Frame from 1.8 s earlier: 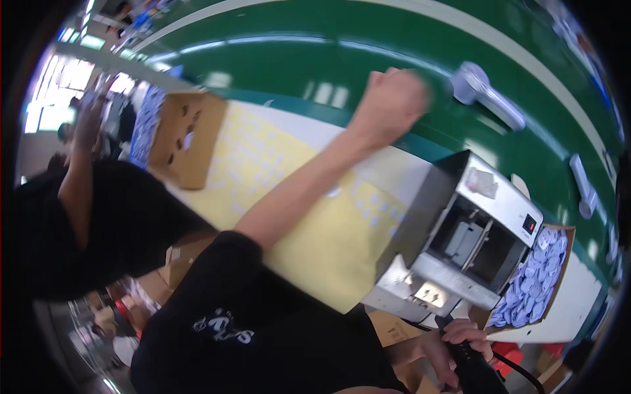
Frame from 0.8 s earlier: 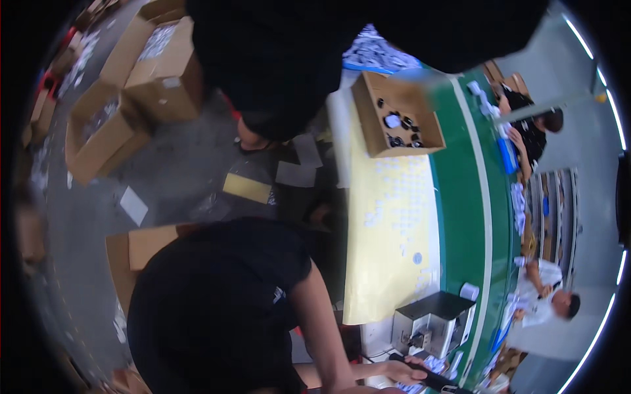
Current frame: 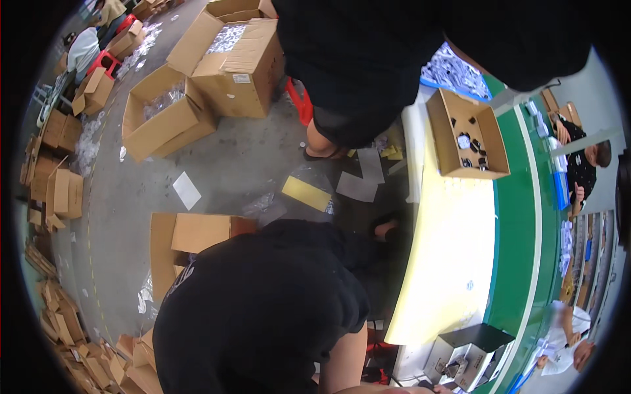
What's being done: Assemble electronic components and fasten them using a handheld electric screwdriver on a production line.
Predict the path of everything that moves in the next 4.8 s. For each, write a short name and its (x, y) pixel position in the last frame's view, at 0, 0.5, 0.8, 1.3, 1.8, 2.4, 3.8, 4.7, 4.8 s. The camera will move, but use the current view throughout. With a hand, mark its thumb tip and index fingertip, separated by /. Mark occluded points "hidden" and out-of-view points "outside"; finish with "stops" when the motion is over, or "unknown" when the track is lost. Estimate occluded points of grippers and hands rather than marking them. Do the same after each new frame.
lavender handheld fan: hidden hidden hidden (511, 231) (490, 216) (498, 302) (459, 349) (475, 345) (476, 345)
left hand: (423, 385)/(444, 388) outside outside (454, 368)/(464, 366) (454, 203)/(469, 187) (472, 294)/(493, 287) (428, 363)/(443, 365) (446, 365)/(459, 355) (447, 365)/(460, 355)
right hand: outside/(450, 389) outside outside outside outside outside (432, 367)/(440, 375) outside outside

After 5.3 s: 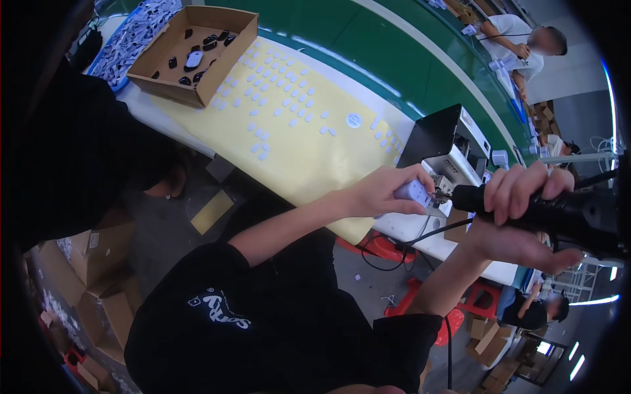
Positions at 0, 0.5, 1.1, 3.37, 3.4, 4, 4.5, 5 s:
black electric screwdriver: (547, 212) (546, 189) (551, 197) (514, 218) (517, 223) (543, 186) (539, 188) (531, 192)
right hand: (581, 276)/(548, 188) (577, 241)/(525, 160) (577, 255)/(535, 170) (530, 241)/(501, 199) (534, 247)/(505, 204) (585, 231)/(537, 161) (581, 230)/(529, 161) (575, 248)/(528, 171)

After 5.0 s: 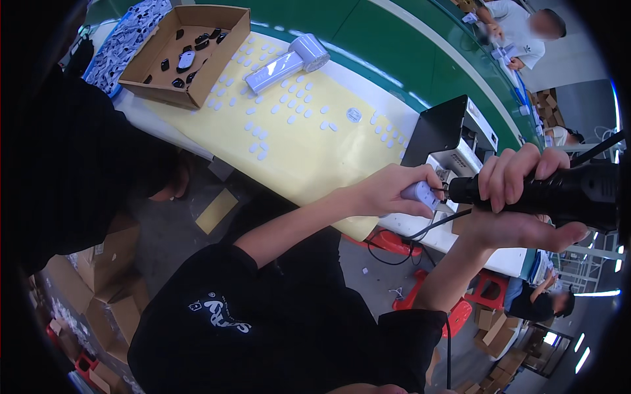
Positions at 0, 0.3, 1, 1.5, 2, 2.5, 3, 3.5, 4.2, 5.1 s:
black electric screwdriver: (544, 193) (546, 234) (520, 218) (555, 225) (545, 204) (551, 205) (554, 250) (502, 191) (536, 222) (469, 180)
lavender handheld fan: (418, 194) (418, 192) (417, 191) (420, 193) (417, 192) (416, 192) (414, 61) (454, 87) stops
lavender handheld fan: (288, 64) (288, 64) (288, 64) (288, 64) (288, 64) (288, 64) (288, 64) (293, 67) (302, 73) (404, 202)
left hand: (430, 221)/(433, 190) (430, 220)/(433, 194) (429, 217)/(433, 191) (430, 220)/(434, 192) (429, 219)/(432, 191) (429, 216)/(430, 190) (430, 48)/(428, 27) (349, 59)/(347, 33) (297, 91)/(288, 62) (415, 237)/(428, 187)
right hand: (586, 254)/(541, 170) (561, 279)/(543, 212) (535, 235)/(505, 198) (592, 285)/(567, 204) (589, 264)/(548, 179) (581, 265)/(536, 178) (566, 271)/(549, 232) (492, 207)/(500, 206) (517, 205)/(515, 210) (440, 207)/(455, 193)

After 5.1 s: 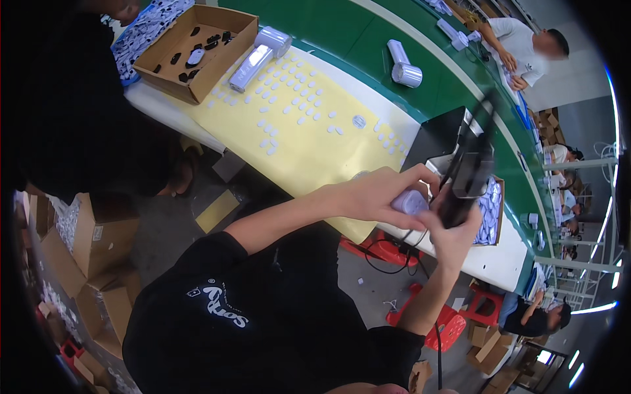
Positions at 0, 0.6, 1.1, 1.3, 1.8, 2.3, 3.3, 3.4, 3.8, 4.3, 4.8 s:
black electric screwdriver: (465, 182) (519, 206) (531, 243) (548, 243) (536, 197) (526, 190) (515, 212) (512, 217) (542, 232) (536, 211) (533, 204)
lavender handheld fan: (404, 202) (414, 197) stops
left hand: (413, 235)/(426, 189) (423, 222)/(428, 199) (425, 220)/(429, 195) (427, 223)/(431, 197) (426, 225)/(429, 198) (424, 226)/(428, 197) (423, 223)/(431, 197) stops
right hand: (437, 206)/(452, 195) (533, 220)/(508, 186) (552, 269)/(528, 220) (578, 298)/(564, 221) (582, 251)/(540, 169) (577, 251)/(531, 164) (528, 230)/(502, 193) (529, 239)/(502, 202) (578, 295)/(562, 215) (572, 277)/(536, 186) (569, 267)/(528, 181)

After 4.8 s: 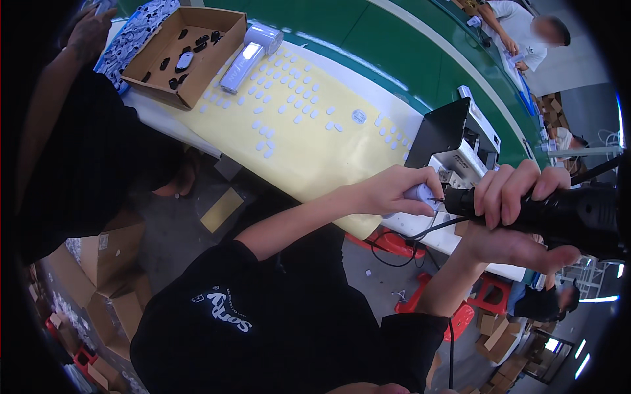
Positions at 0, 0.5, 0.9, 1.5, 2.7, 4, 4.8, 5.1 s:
black electric screwdriver: (542, 212) (547, 243) (539, 261) (518, 212) (433, 261) (519, 224) (551, 207) (549, 204)
lavender handheld fan: (419, 195) (419, 193) (423, 79) (445, 90) stops
lavender handheld fan: hidden (280, 72) (280, 72) (279, 65) (413, 187) (417, 194) (420, 188) (420, 187)
left hand: (430, 219)/(433, 197) (433, 210)/(437, 189) (456, 59)/(447, 50) (281, 94)/(273, 62) (416, 229)/(447, 146) (426, 221)/(432, 193) (431, 211)/(435, 186) (431, 211)/(434, 185)
right hand: (575, 281)/(538, 186) (570, 289)/(552, 223) (554, 278)/(537, 248) (501, 215)/(503, 219) (425, 207)/(432, 212) (536, 244)/(512, 204) (586, 275)/(555, 180) (585, 272)/(552, 175)

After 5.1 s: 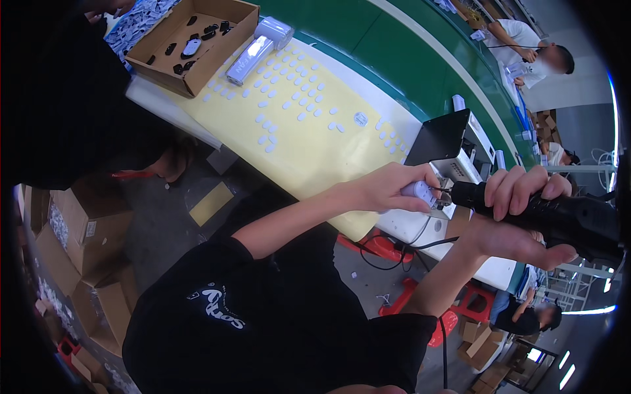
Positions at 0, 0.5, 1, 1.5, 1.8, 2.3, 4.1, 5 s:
black electric screwdriver: (542, 213) (533, 200) (543, 241) (514, 218) (536, 251) (539, 199) (425, 277) (420, 274)
lavender handheld fan: (417, 192) (417, 195) (420, 188) (418, 189) (417, 189) (417, 190) (406, 70) (411, 71)
left hand: (428, 215)/(432, 191) (425, 222)/(430, 192) (429, 215)/(436, 189) (429, 209)/(435, 190) (427, 210)/(434, 188) (426, 211)/(431, 190) (437, 40)/(432, 45) (334, 121)/(349, 101)
right hand: (574, 275)/(546, 187) (574, 269)/(537, 176) (556, 286)/(540, 219) (528, 237)/(503, 200) (550, 288)/(533, 233) (587, 259)/(550, 171) (434, 288)/(414, 270) (427, 277)/(405, 269)

